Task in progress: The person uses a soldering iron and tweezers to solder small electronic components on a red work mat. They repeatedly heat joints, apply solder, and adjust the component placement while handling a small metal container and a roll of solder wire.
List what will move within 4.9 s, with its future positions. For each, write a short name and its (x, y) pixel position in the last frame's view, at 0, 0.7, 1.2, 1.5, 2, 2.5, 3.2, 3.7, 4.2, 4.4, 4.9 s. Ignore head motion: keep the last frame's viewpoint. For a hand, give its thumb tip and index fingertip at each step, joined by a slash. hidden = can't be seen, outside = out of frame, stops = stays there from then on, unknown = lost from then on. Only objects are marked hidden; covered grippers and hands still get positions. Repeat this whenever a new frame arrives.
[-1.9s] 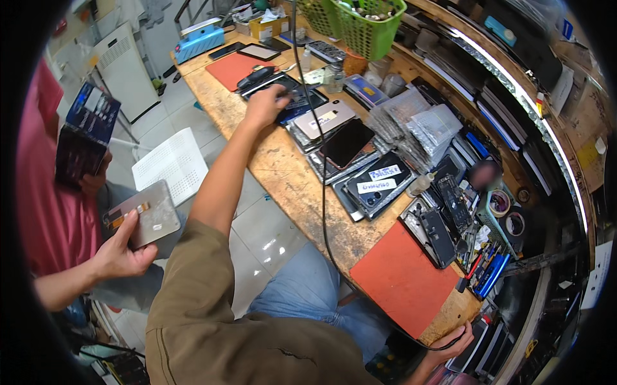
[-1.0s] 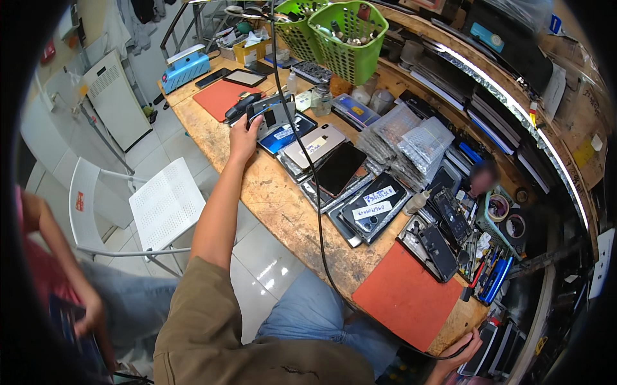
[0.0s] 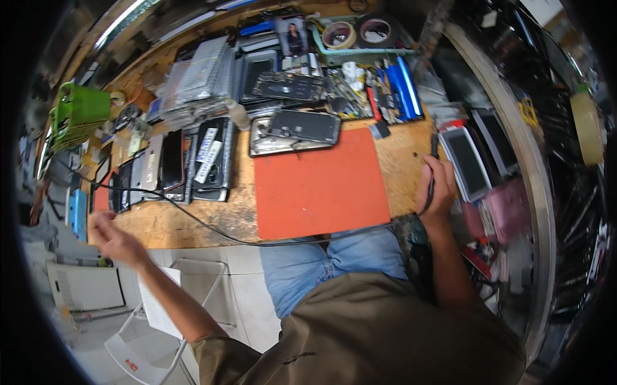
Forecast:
black soldering iron: (434, 156) (435, 147) (434, 147) (434, 147) (435, 149) (439, 145) (429, 141) (430, 148) stops
phone display panel: (305, 126) (305, 126) (305, 126) (305, 126) (305, 126) (305, 126) (305, 126) (301, 125) (326, 92) (357, 90) (349, 100)
black zigzag flex cable: (295, 147) (295, 147) (295, 147) (295, 147) (295, 147) (295, 147) (295, 147) (295, 147) (295, 147) (295, 147) (295, 135)
left hand: (102, 216)/(104, 211) (360, 316)/(350, 294) (360, 323)/(345, 301) (354, 327)/(336, 307) (354, 329)/(327, 311) (203, 352)/(197, 316) (221, 224)/(226, 225) (221, 220)/(228, 222) (231, 221)/(234, 222) stops
right hand: (427, 168)/(426, 156) (425, 165)/(425, 154) (424, 164)/(424, 154) (426, 164)/(425, 153) (431, 164)/(429, 153) (430, 165)/(431, 151) (425, 169)/(428, 143) (320, 144)/(316, 101) (341, 115)/(351, 87) (365, 107)/(379, 88) (310, 130)/(317, 128)

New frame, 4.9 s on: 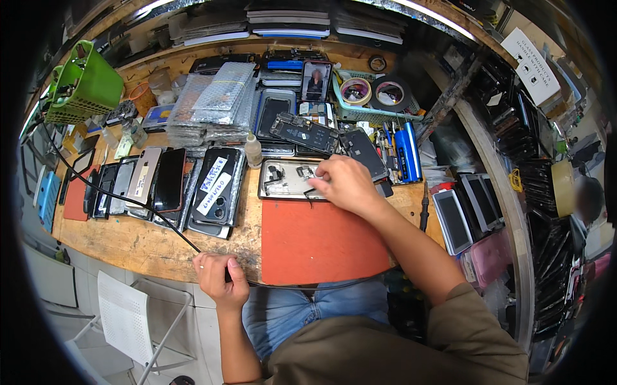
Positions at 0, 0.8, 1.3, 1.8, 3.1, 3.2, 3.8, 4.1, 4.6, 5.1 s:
black zigzag flex cable: (308, 183) (348, 220) stops
flex cable with earpiece speaker: (274, 177) (274, 177) (276, 192) (279, 208) (291, 248) stops
metal tweezers: hidden hidden hidden hidden hidden hidden hidden hidden (390, 152) (341, 251)
left hand: (231, 258)/(233, 259) (264, 210)/(260, 210) (265, 168)/(259, 164) (260, 201)/(262, 200) (240, 254)/(239, 267) (238, 256)/(238, 272) (227, 282)/(228, 279) (235, 285)/(236, 281) (230, 285)/(231, 282) (312, 265)/(311, 251)
right hand: (317, 179)/(323, 178) (347, 210)/(349, 208) (421, 239)/(424, 235) (390, 253)/(392, 250) (393, 220)/(396, 210) (391, 207)/(394, 198) (381, 153)/(381, 152) (380, 149)/(379, 144) (400, 162)/(395, 171) (345, 261)/(343, 260)

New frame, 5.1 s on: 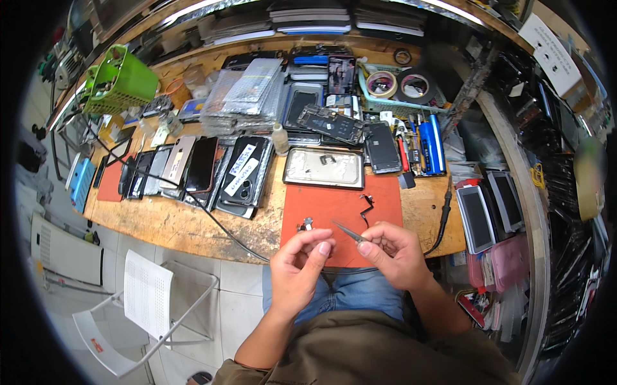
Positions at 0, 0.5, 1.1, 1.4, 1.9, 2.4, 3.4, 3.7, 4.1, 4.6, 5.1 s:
metal tweezers: (355, 236) (350, 251) (430, 240) (433, 245) (433, 254) (429, 244) (373, 286) (368, 297) (361, 308) (355, 308) (354, 294)
small round metal container: hidden hidden hidden hidden hidden (178, 48) (319, 291) (317, 289) (312, 289) (312, 289) (321, 287)
left hand: (326, 247)/(326, 233) (318, 235)/(325, 232) (212, 78)/(217, 79) (186, 53)/(189, 54) (186, 50)/(177, 49) (182, 47)/(179, 53) (315, 295)/(310, 279) (314, 293)/(308, 280) (312, 290)/(300, 281) (315, 292)/(302, 277) (319, 292)/(310, 275)
right hand: (358, 246)/(356, 245) (355, 263)/(354, 249) (425, 237)/(429, 220) (428, 246)/(437, 230) (426, 256)/(435, 240) (421, 242)/(436, 230) (352, 291)/(357, 285) (344, 300)/(351, 293) (335, 308)/(342, 300) (329, 307)/(339, 295) (332, 291)/(337, 283)

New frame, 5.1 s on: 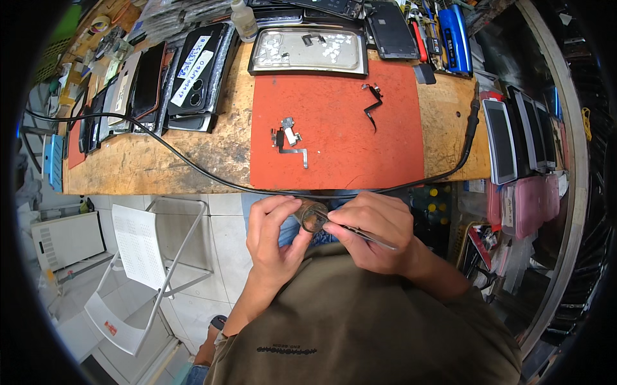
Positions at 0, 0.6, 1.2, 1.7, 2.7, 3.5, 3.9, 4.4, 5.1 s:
metal tweezers: (357, 232) (365, 220) (382, 188) (382, 236) (332, 244) hidden hidden hidden (277, 225)
small round metal container: (312, 216) (313, 216) (313, 214) (311, 212) (288, 221) (209, 244) (199, 246) (206, 236) (189, 224)
left hand: (310, 221)/(296, 201) (309, 221)/(296, 200) (308, 222)/(295, 199) (309, 220)/(294, 198) (286, 228)/(266, 212) (218, 250)/(199, 246) (209, 251)/(191, 248) (215, 240)/(198, 236) (197, 229)/(170, 224)
right hand: (326, 225)/(333, 217) (330, 223)/(338, 211) (368, 186)/(367, 191) (344, 233)/(354, 220) (306, 237)/(308, 231) (222, 127)/(225, 121) (227, 113)/(231, 108) (252, 136)/(256, 127) (272, 233)/(258, 221)

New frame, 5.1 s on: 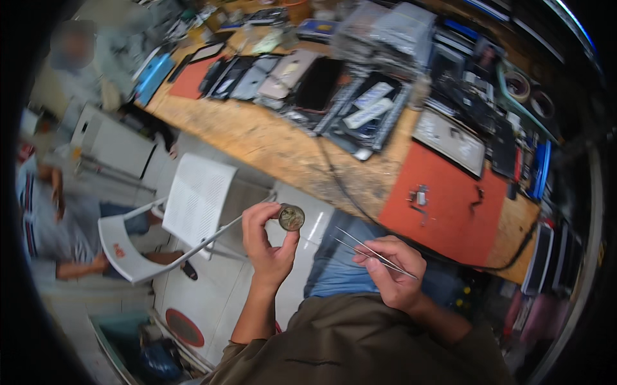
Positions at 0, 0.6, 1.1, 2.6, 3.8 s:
metal tweezers: (376, 255) (442, 273) (427, 271) (422, 275) (414, 275)
small round metal container: (291, 218) (377, 234) (381, 241) stops
left hand: (293, 226)/(277, 208) (366, 239)/(373, 217) (369, 245)/(376, 224) (368, 246)/(375, 223) (363, 248)/(373, 224)
right hand: (367, 260)/(364, 246) (419, 275)/(437, 261) (406, 264)/(420, 254) (402, 268)/(416, 258) (396, 269)/(406, 258)

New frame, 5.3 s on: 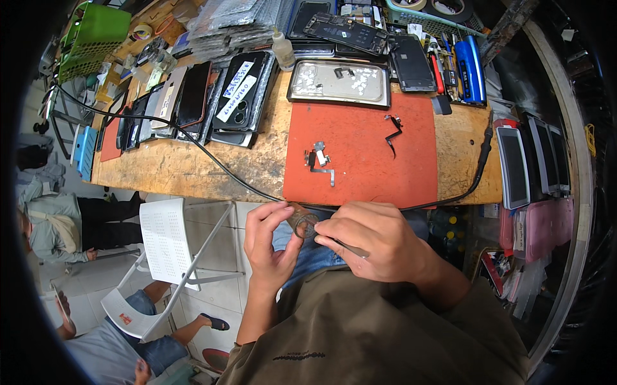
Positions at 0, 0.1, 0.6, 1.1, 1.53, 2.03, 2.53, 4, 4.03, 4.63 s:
metal tweezers: (342, 244) (342, 244) (341, 245) (339, 241) (361, 184) (351, 188) (341, 179) (339, 213) (340, 213) (364, 214)
small round metal container: (304, 222) (304, 222) (301, 223) (297, 220) (291, 213) (321, 205) (321, 206) (304, 192) stops
left hand: (303, 227)/(288, 208) (303, 227)/(288, 208) (302, 226)/(287, 209) (295, 228)/(280, 208) (307, 223)/(283, 198) (329, 212)/(313, 186) (328, 211)/(313, 188) (309, 203)/(294, 179) stops
right hand: (321, 243)/(321, 232) (321, 241)/(320, 231) (319, 243)/(318, 232) (319, 243)/(319, 231) (353, 186)/(354, 177) (349, 194)/(344, 181) (345, 197)/(341, 183) (357, 225)/(345, 216) (356, 228)/(342, 220) (358, 218)/(356, 213)

